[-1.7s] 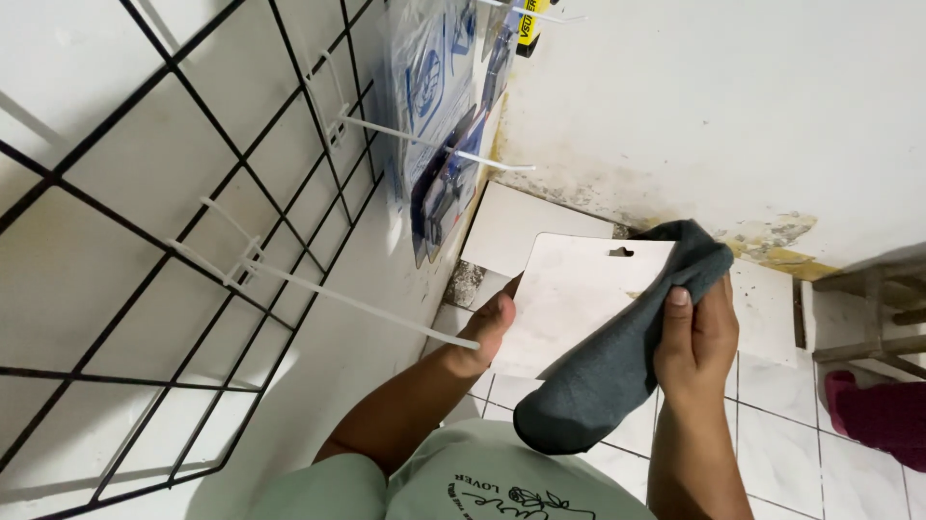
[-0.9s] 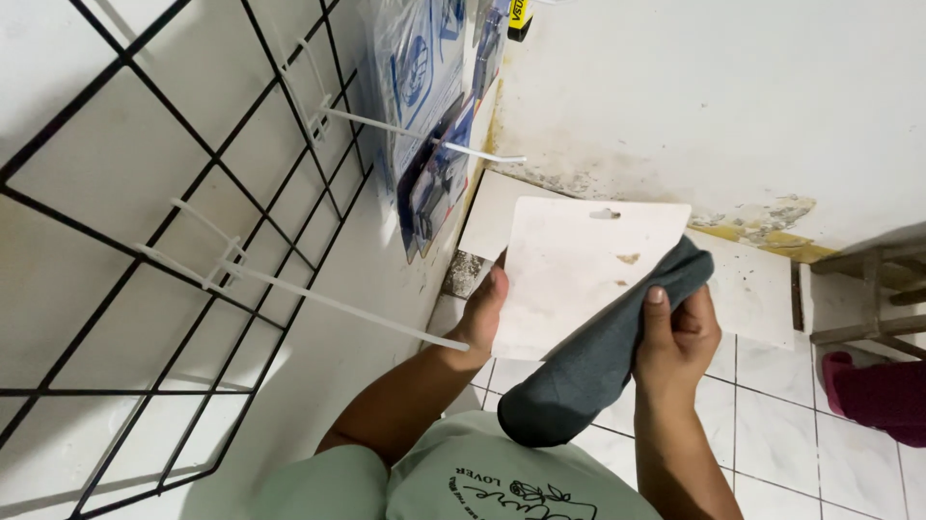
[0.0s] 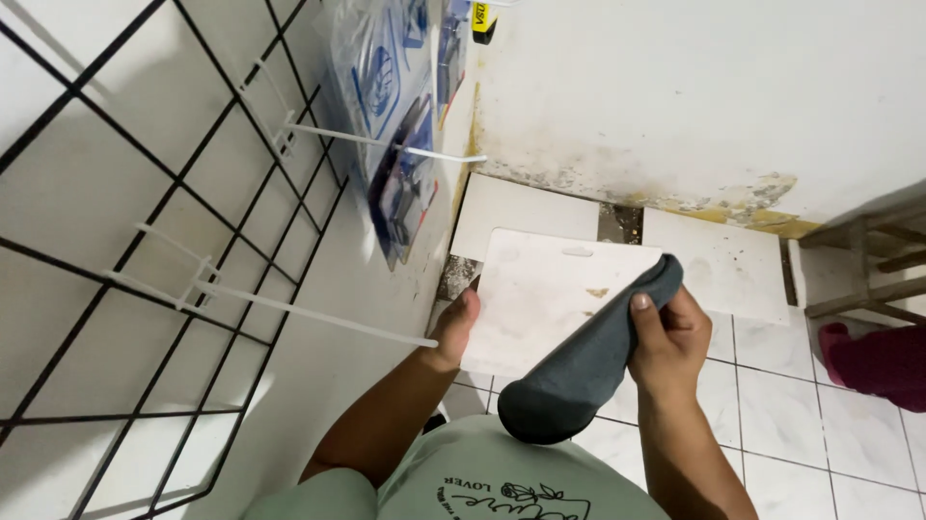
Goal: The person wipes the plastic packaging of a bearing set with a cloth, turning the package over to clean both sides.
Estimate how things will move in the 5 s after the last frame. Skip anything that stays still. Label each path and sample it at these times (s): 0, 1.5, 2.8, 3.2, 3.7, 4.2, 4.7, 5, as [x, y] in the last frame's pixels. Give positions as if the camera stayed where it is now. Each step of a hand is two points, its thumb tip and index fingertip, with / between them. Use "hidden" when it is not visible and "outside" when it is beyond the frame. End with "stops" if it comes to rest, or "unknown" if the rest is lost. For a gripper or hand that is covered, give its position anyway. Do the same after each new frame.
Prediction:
white-backed bearing set package: [557, 306] [548, 319] [546, 352] [542, 348] [537, 347] stops
dark grey cloth: [586, 361] [598, 349] [620, 338] [616, 348] [609, 351] [600, 355] stops
left hand: [478, 300]/[485, 301] [473, 320]/[484, 304] [507, 337]/[537, 310] [505, 338]/[533, 309] [512, 328]/[545, 307] [524, 336]/[557, 309] [521, 335]/[548, 310] [528, 336]/[554, 305]
right hand: [636, 296]/[636, 304] [632, 263]/[630, 279] [598, 314]/[603, 295] [598, 312]/[602, 290] [591, 301]/[597, 289] [584, 297]/[585, 287] [587, 299]/[589, 290] [574, 287]/[578, 285]

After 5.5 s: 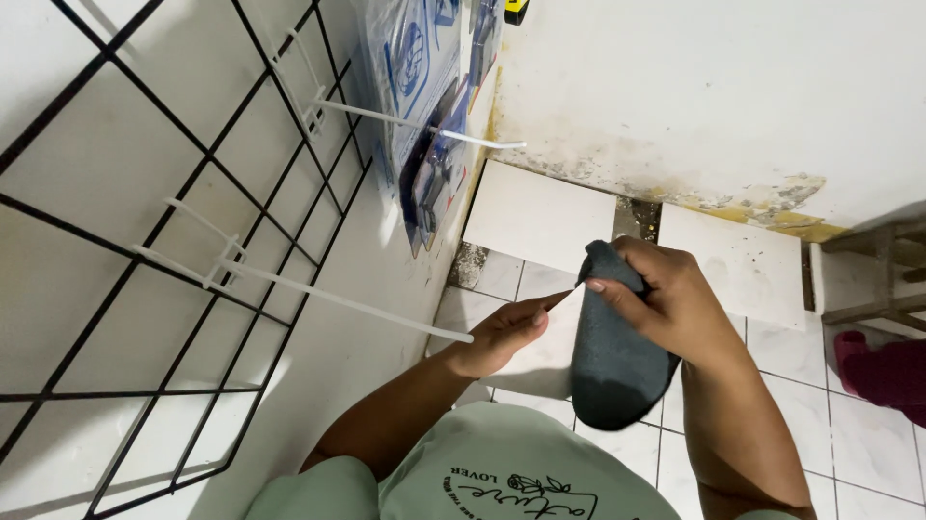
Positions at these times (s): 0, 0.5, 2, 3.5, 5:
white-backed bearing set package: [554, 347] [549, 340] [567, 317] [543, 340] [583, 289]
dark grey cloth: [618, 344] [606, 347] [651, 331] [616, 351] [618, 342]
left hand: [544, 323]/[573, 294] [540, 314]/[569, 288] [492, 301]/[512, 272] [530, 309]/[567, 284] [493, 281]/[508, 266]
right hand: [595, 280]/[603, 281] [606, 261]/[618, 282] [687, 274]/[689, 285] [597, 278]/[604, 269] [680, 245]/[686, 268]

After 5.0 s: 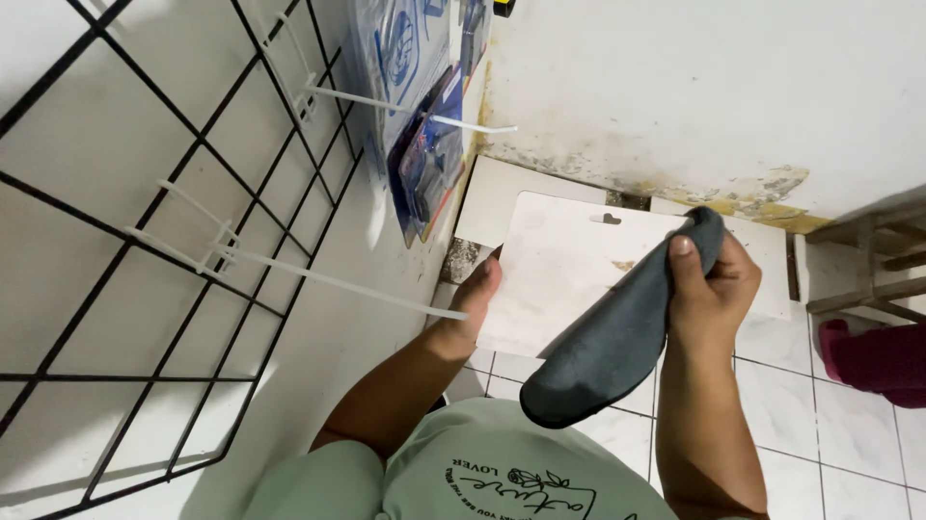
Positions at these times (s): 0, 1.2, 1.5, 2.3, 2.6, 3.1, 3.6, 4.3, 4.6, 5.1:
white-backed bearing set package: [579, 282] [553, 244] [568, 276] [572, 295] stops
dark grey cloth: [615, 332] [567, 367] [592, 350] [579, 358] stops
left hand: [489, 275]/[503, 260] [494, 222]/[491, 196] [505, 266]/[519, 249] [482, 298]/[500, 280] [482, 298]/[497, 280] [484, 306]/[497, 288] [485, 288]/[511, 259] [480, 303]/[502, 278] [488, 297]/[505, 267] [493, 299]/[501, 273]
right hand: [675, 235]/[681, 258] [594, 313]/[607, 320] [615, 301]/[631, 305] [609, 279]/[627, 289] [613, 292]/[628, 262] [611, 292]/[624, 286] [628, 306]/[638, 265] [579, 307]/[614, 282] [606, 304]/[621, 286] [598, 307]/[619, 287]

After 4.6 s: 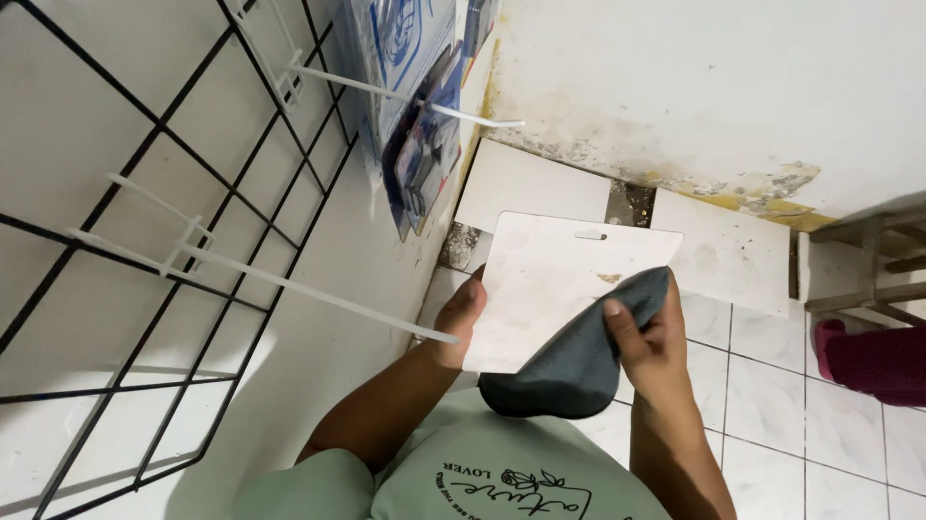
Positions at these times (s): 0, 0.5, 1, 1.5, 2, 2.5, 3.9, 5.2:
white-backed bearing set package: [569, 293] [569, 293] [574, 299] [575, 297] [571, 299] [575, 298] [575, 308] [555, 256]
dark grey cloth: [572, 358] [572, 362] [574, 365] [575, 362] [573, 363] [570, 359] [567, 363] [552, 369]
left hand: [486, 290]/[505, 259] [491, 294]/[500, 266] [492, 294]/[513, 265] [490, 295]/[514, 271] [482, 295]/[512, 271] [486, 300]/[520, 268] [484, 312]/[528, 268] [468, 257]/[511, 214]
right hand: [609, 305]/[626, 287] [600, 308]/[624, 288] [577, 316]/[618, 288] [580, 310]/[618, 285] [582, 307]/[615, 288] [627, 281]/[629, 301] [632, 287]/[633, 293] [565, 322]/[593, 321]

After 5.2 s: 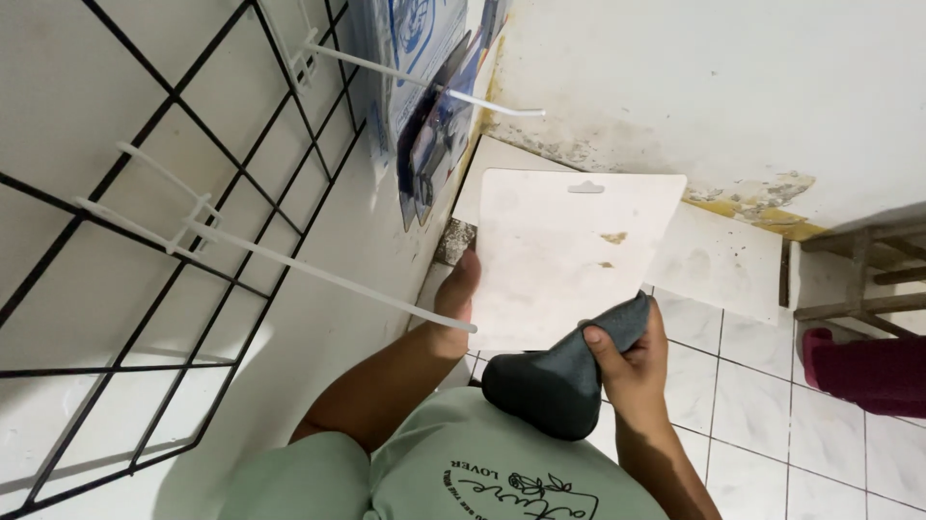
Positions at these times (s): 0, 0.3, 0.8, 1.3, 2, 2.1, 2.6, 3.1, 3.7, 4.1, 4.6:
white-backed bearing set package: [569, 260] [601, 284] [602, 236] [569, 240] [578, 215] [580, 214] [615, 222] [621, 237] [614, 239] [604, 232] [615, 272]
dark grey cloth: [561, 374] [585, 368] [560, 365] [566, 370] [631, 308] [632, 300] [580, 284] [568, 302] [570, 305] [558, 329] [582, 308]
left hand: [481, 257]/[525, 215] [499, 278]/[515, 257] [510, 248]/[546, 193] [474, 284]/[524, 225] [489, 189]/[530, 184] [495, 192]/[535, 186] [516, 215]/[560, 217] [530, 224]/[565, 210] [530, 220]/[571, 206] [518, 223]/[561, 202] [558, 275]/[596, 235]
right hand: [577, 327]/[605, 326] [629, 304]/[648, 309] [614, 315]/[627, 316] [655, 297]/[626, 310] [626, 338]/[635, 330] [598, 332]/[607, 308] [543, 316]/[555, 292] [545, 326]/[560, 313] [539, 343]/[537, 310] [544, 359]/[539, 325] [574, 270]/[594, 264]

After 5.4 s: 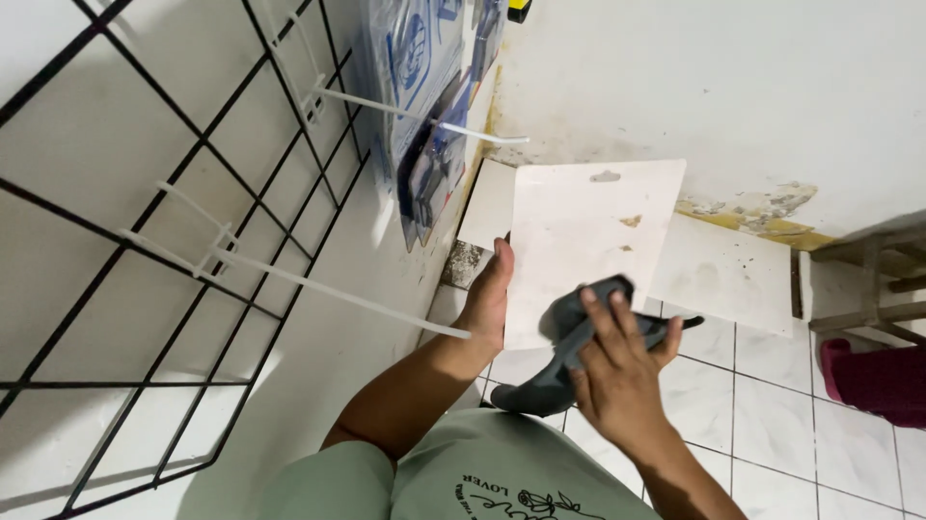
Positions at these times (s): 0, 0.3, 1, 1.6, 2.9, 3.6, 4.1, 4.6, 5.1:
white-backed bearing set package: [586, 253] [595, 284] [582, 285] hidden hidden hidden hidden [580, 294] [580, 302]
dark grey cloth: [570, 344] [592, 303] [571, 312] [562, 331] [584, 346] [583, 330] [581, 319] [609, 322] [625, 331]
left hand: [496, 250]/[515, 241] [527, 276]/[568, 250] [532, 292]/[569, 267] [547, 305]/[583, 276] [557, 324]/[596, 301] [558, 311]/[595, 290] [554, 297]/[592, 274] [537, 294]/[561, 262] [528, 298]/[552, 267]
right hand: [567, 359]/[563, 323] [579, 315]/[591, 300] [562, 284]/[579, 279] [578, 275]/[589, 243] [607, 269]/[620, 263] [592, 272]/[623, 262] [602, 240]/[617, 236] [630, 249]/[652, 247] [653, 254]/[665, 254]

